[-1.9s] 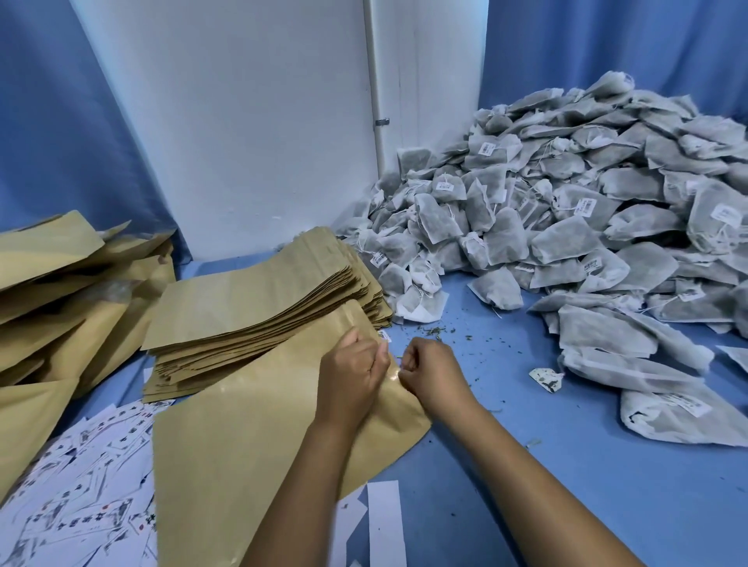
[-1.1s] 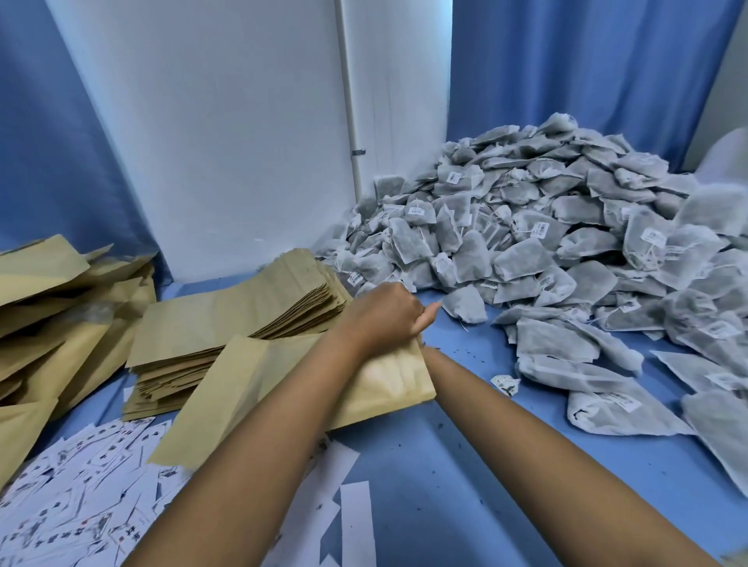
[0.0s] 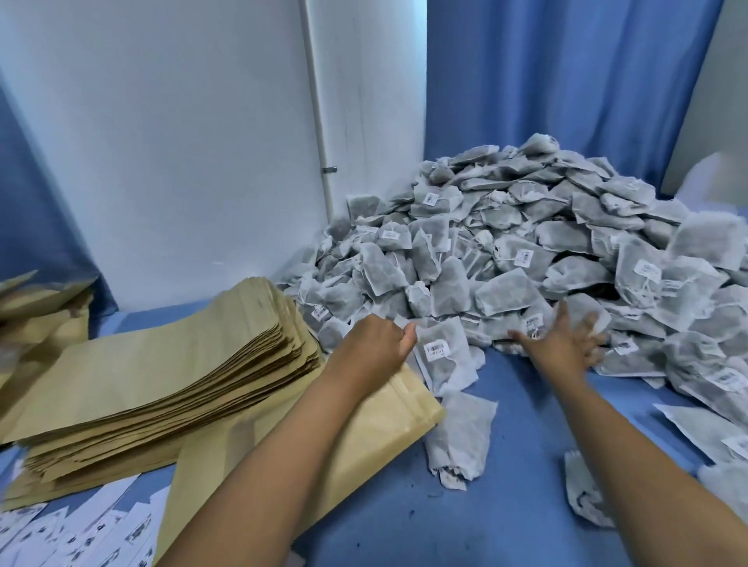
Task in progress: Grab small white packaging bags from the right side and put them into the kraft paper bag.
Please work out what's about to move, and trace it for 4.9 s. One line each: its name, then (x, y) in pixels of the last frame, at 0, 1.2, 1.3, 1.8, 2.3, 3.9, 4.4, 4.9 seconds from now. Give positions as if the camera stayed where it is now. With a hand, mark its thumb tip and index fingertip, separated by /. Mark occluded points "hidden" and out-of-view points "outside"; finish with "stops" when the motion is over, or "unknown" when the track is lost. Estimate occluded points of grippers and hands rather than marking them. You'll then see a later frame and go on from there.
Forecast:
kraft paper bag with window: (304, 450) (137, 536) (135, 535) (129, 563) (123, 546) outside outside outside
bunch of white sachets: (444, 357) (379, 364) (374, 364) (312, 370) (292, 397) hidden hidden hidden
bunch of white sachets: hidden hidden hidden hidden (359, 376) (329, 368) hidden hidden
left hand: (407, 313)/(393, 346) (286, 372)/(274, 419) (276, 379)/(270, 424) (263, 389)/(275, 430) (225, 390)/(243, 429) (206, 380)/(219, 425) (199, 376)/(214, 432) (154, 379)/(199, 435)
right hand: (506, 335)/(558, 305) (380, 378)/(388, 353) (382, 387)/(389, 346) (318, 379)/(300, 359) (301, 436)/(285, 403) (335, 383)/(330, 370) (248, 456)/(226, 443) (311, 382)/(306, 395)

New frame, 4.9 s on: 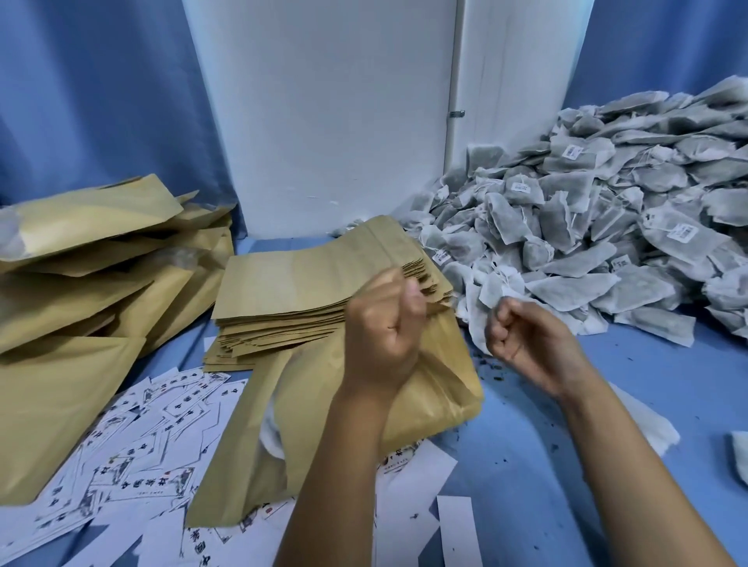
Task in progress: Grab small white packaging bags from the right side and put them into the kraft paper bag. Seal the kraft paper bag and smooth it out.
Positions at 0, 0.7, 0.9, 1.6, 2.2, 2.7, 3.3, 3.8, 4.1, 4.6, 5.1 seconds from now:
kraft paper bag with window: (321, 415) (306, 408) (308, 408) (304, 417) (322, 414) (297, 320) (359, 289) (359, 289) (356, 293) (356, 294) (350, 292)
left hand: (409, 269)/(411, 330) (343, 260)/(375, 306) (351, 263)/(382, 311) (397, 273)/(398, 329) (416, 274)/(406, 329) (488, 275)/(485, 291) (362, 347)/(368, 342) (355, 357)/(351, 356) (360, 360)/(351, 356) (360, 362)/(356, 357) (353, 344)/(355, 337)
right hand: (482, 310)/(483, 320) (424, 380)/(435, 383) (433, 385)/(426, 386) unknown

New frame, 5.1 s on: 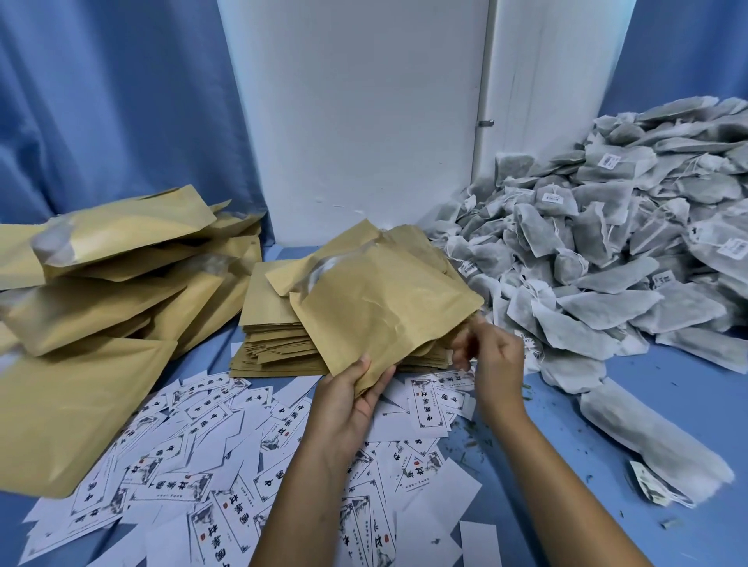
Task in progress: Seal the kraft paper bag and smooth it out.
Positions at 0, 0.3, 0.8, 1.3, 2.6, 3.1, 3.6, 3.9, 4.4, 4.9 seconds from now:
left hand: (376, 357)/(378, 350) (372, 359)/(381, 357) (368, 357)/(372, 356) (371, 361)/(385, 364) (394, 377)/(382, 369) (396, 369)/(391, 363) (406, 381)/(400, 373) (401, 381)/(397, 371) (390, 388)/(386, 382) (396, 382)/(376, 372)
right hand: (471, 311)/(451, 340) (416, 371)/(405, 371) (434, 361)/(411, 354) (479, 338)/(466, 328) (415, 353)/(416, 357) (413, 353)/(412, 357) (404, 365)/(402, 367) (398, 365)/(397, 363) (433, 342)/(433, 341) (446, 339)/(449, 341)

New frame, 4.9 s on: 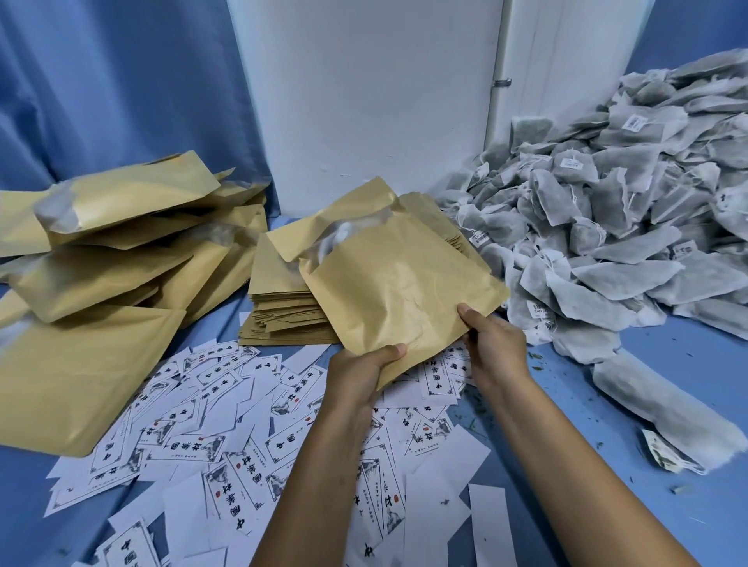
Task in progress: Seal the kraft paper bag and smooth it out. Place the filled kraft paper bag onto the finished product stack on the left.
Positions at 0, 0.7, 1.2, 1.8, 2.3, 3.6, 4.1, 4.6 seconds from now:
kraft paper bag with window: (386, 278) (381, 280) (380, 279) (386, 269) (387, 271) (354, 246) (115, 169) (115, 169)
kraft paper bag with window: (421, 213) (421, 213) (421, 213) (421, 213) (421, 213) (421, 213) (421, 213) (331, 247)
left hand: (406, 350)/(386, 341) (403, 345)/(385, 335) (396, 336)/(389, 335) (377, 319)/(382, 351) (373, 320)/(375, 348) (288, 280)/(296, 272) outside/(34, 155) (244, 272)/(243, 289)
right hand: (457, 308)/(460, 310) (423, 323)/(423, 331) (407, 335)/(427, 350) (381, 355)/(383, 348) (410, 329)/(410, 323) (437, 283)/(436, 258) (184, 185)/(223, 174) (337, 299)/(327, 302)

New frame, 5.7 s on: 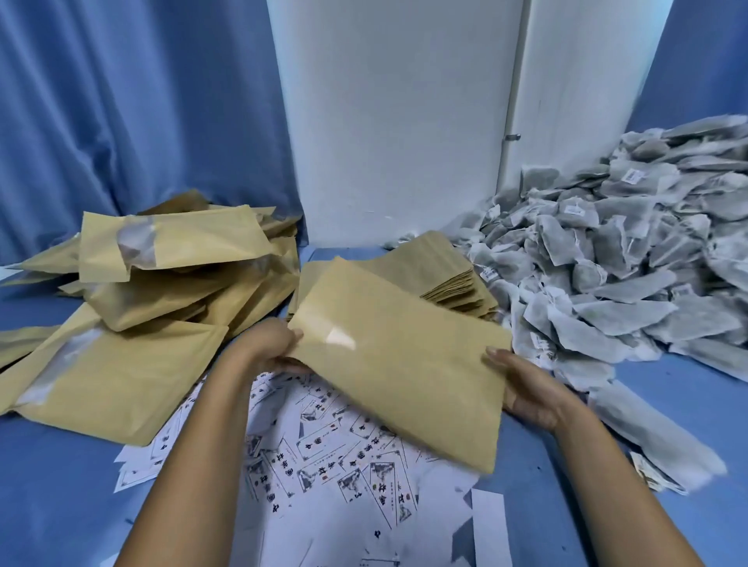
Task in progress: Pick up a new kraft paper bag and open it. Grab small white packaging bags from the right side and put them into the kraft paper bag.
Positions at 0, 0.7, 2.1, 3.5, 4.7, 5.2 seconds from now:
kraft paper bag with window: (403, 360) (362, 405) (376, 418) (366, 418) (410, 399) (397, 367)
left hand: (302, 334)/(304, 337) (485, 349)/(454, 382) (468, 358)/(457, 387) (479, 367)/(479, 356) (506, 304)/(487, 326) (586, 302)/(533, 323)
right hand: (481, 354)/(465, 353) (471, 354)/(449, 363) (475, 372)/(458, 361) (482, 379)/(478, 391) (495, 354)/(498, 357) unknown

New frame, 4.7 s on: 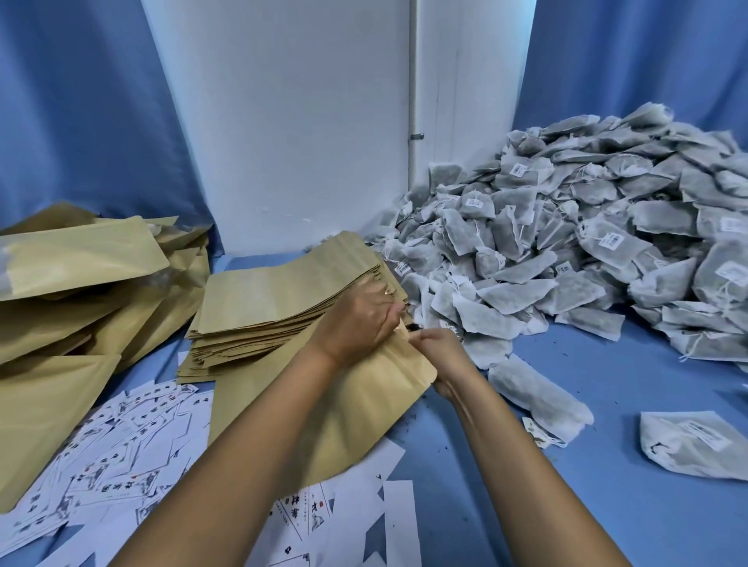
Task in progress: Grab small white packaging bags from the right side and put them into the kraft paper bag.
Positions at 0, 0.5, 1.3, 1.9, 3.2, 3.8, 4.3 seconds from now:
kraft paper bag with window: (321, 403) (302, 374) (304, 391) (302, 384) (299, 397) stops
handful of white sachets: (473, 321) (473, 321) (457, 314) (463, 284) hidden hidden hidden
pair of white sachets: (541, 397) (541, 397) (541, 397) (541, 397) (541, 397) (535, 376) (486, 352)
left hand: (399, 296)/(386, 320) (461, 288)/(421, 312) (410, 304)/(381, 333) (409, 307)/(378, 337) (401, 308)/(386, 340) (407, 298)/(391, 334) (411, 303)/(393, 339)

